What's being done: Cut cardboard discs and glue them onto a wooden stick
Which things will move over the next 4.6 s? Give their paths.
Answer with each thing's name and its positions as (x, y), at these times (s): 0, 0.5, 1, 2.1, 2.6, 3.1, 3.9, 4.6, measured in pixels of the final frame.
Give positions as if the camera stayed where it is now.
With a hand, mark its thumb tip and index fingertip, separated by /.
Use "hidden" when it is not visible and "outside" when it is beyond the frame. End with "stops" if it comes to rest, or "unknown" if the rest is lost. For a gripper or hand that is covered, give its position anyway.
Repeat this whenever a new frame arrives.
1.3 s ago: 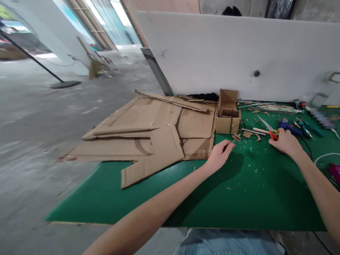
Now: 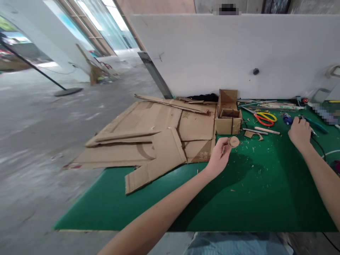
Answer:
wooden stick with cardboard discs: (234, 142) (227, 133) (227, 134) (230, 136) stops
blue hot glue gun: (289, 120) (272, 131) (248, 156) stops
left hand: (231, 144)/(232, 142) (222, 138)/(223, 137) (222, 139)/(224, 138) (224, 141)/(226, 145) stops
right hand: (293, 127)/(295, 120) (264, 137)/(262, 132) (252, 156)/(248, 151) (252, 155)/(252, 154) (251, 155)/(250, 152) stops

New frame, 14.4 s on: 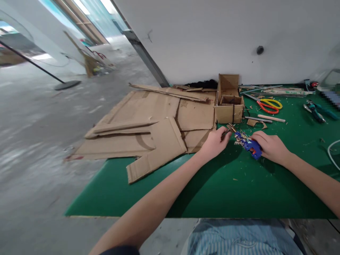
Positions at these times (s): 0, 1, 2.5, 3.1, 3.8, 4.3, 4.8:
left hand: (230, 133)/(227, 138) (227, 130)/(225, 135) (229, 134)/(229, 134) (225, 127)/(226, 135) (228, 134)/(228, 133) stops

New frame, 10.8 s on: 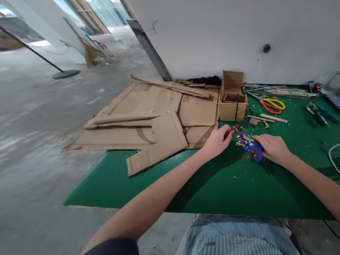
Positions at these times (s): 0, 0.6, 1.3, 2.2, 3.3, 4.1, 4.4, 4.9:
wooden stick with cardboard discs: (237, 129) (235, 130) (235, 130) (237, 131) (236, 136) (233, 133) stops
blue hot glue gun: (253, 147) (252, 145) (252, 145) (258, 144) (262, 147) (259, 142) stops
right hand: (258, 146)/(252, 140) (258, 145)/(253, 138) (260, 145)/(253, 139) (257, 147)/(253, 139) (257, 153)/(254, 147) (254, 148)/(258, 146) (253, 148)/(260, 148) (253, 148)/(253, 143)

